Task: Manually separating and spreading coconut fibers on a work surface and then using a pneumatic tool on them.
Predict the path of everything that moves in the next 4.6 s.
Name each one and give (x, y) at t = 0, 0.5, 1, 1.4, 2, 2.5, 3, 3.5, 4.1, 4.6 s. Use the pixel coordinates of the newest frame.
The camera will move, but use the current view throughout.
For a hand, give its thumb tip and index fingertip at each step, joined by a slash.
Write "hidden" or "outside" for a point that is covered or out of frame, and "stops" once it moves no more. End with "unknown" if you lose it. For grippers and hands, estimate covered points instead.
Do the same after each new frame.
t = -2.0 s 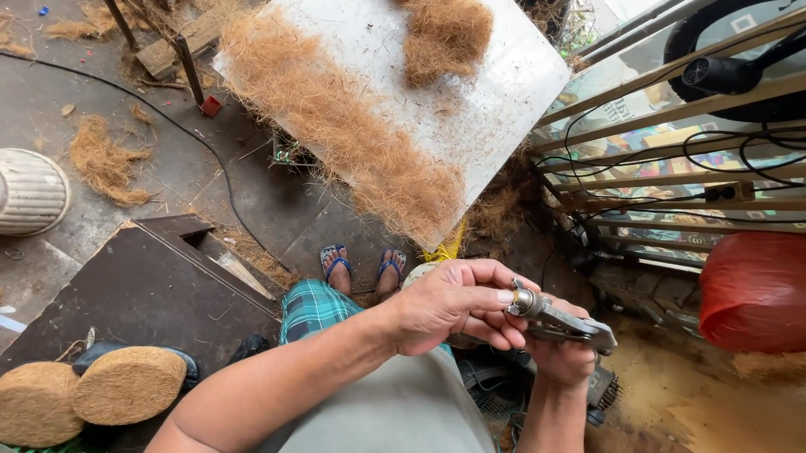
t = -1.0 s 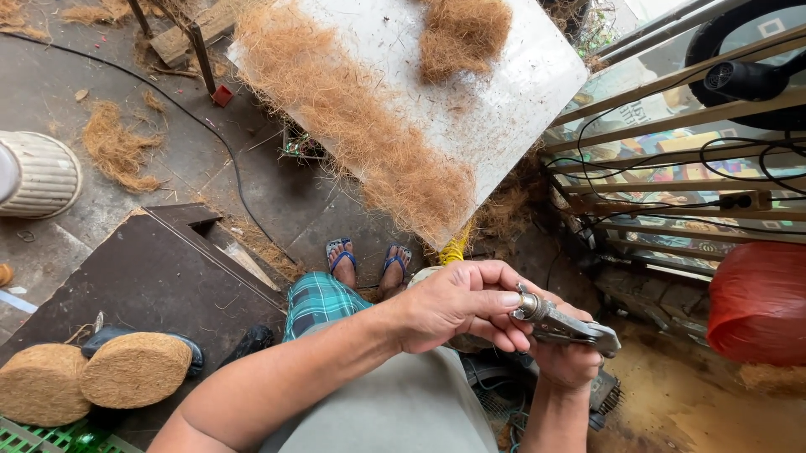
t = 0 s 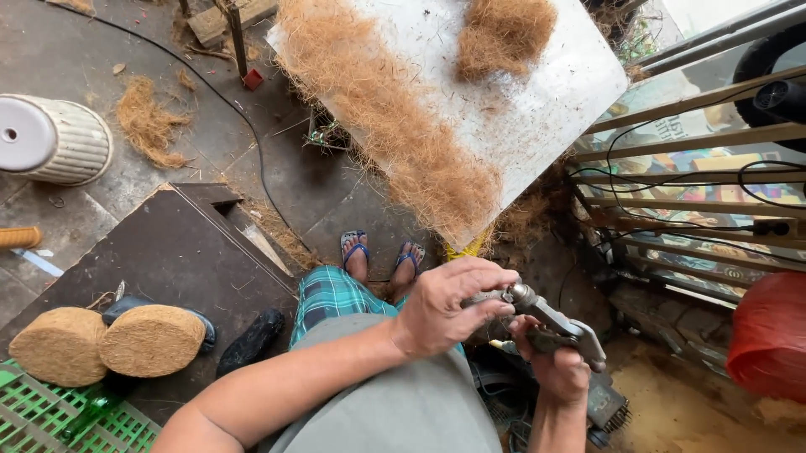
metal pneumatic spray gun with canister: (544, 320) (554, 338) (564, 344) (565, 346) (573, 358) (573, 364) (563, 352) (505, 290) (507, 280) (617, 324)
left hand: (507, 307)/(514, 278) (520, 325)/(515, 309) (526, 332)/(532, 312) (527, 338)/(527, 324) (534, 340)/(557, 305) (546, 337)/(552, 335) (527, 299)/(552, 311) (324, 207)/(344, 203) (366, 230)/(377, 229) (621, 275)/(639, 293)
right hand: (571, 356)/(528, 317) (588, 383)/(538, 335) (607, 392)/(538, 328) (608, 395)/(536, 347) (626, 403)/(542, 361) (620, 400)/(541, 345) (616, 388)/(547, 331) (504, 294)/(502, 301) (506, 287)/(500, 292) (629, 358)/(601, 317)

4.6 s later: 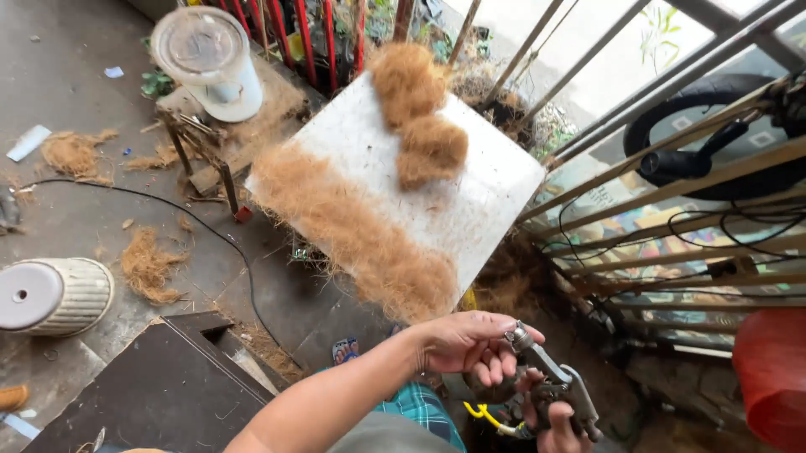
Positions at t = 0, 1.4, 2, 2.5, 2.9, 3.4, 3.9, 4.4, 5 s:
metal pneumatic spray gun with canister: (539, 372) (603, 296) (614, 269) (598, 269) (602, 271) (633, 271) (611, 295) (600, 274) (593, 271)
left hand: (514, 324)/(540, 337) (569, 253)/(593, 258) (567, 309)/(567, 303) (572, 309)/(577, 308) (566, 329)/(566, 330) (557, 287)/(558, 288) (580, 250)/(582, 251) (583, 336)/(582, 333) (566, 325)/(568, 335)
right hand: (563, 406)/(540, 372) (624, 320)/(581, 295) (673, 296)/(628, 259) (671, 299)/(606, 265) (640, 293)/(610, 275) (662, 285)/(631, 276) (658, 325)/(621, 296) (658, 318)/(607, 287) (644, 294)/(607, 279)

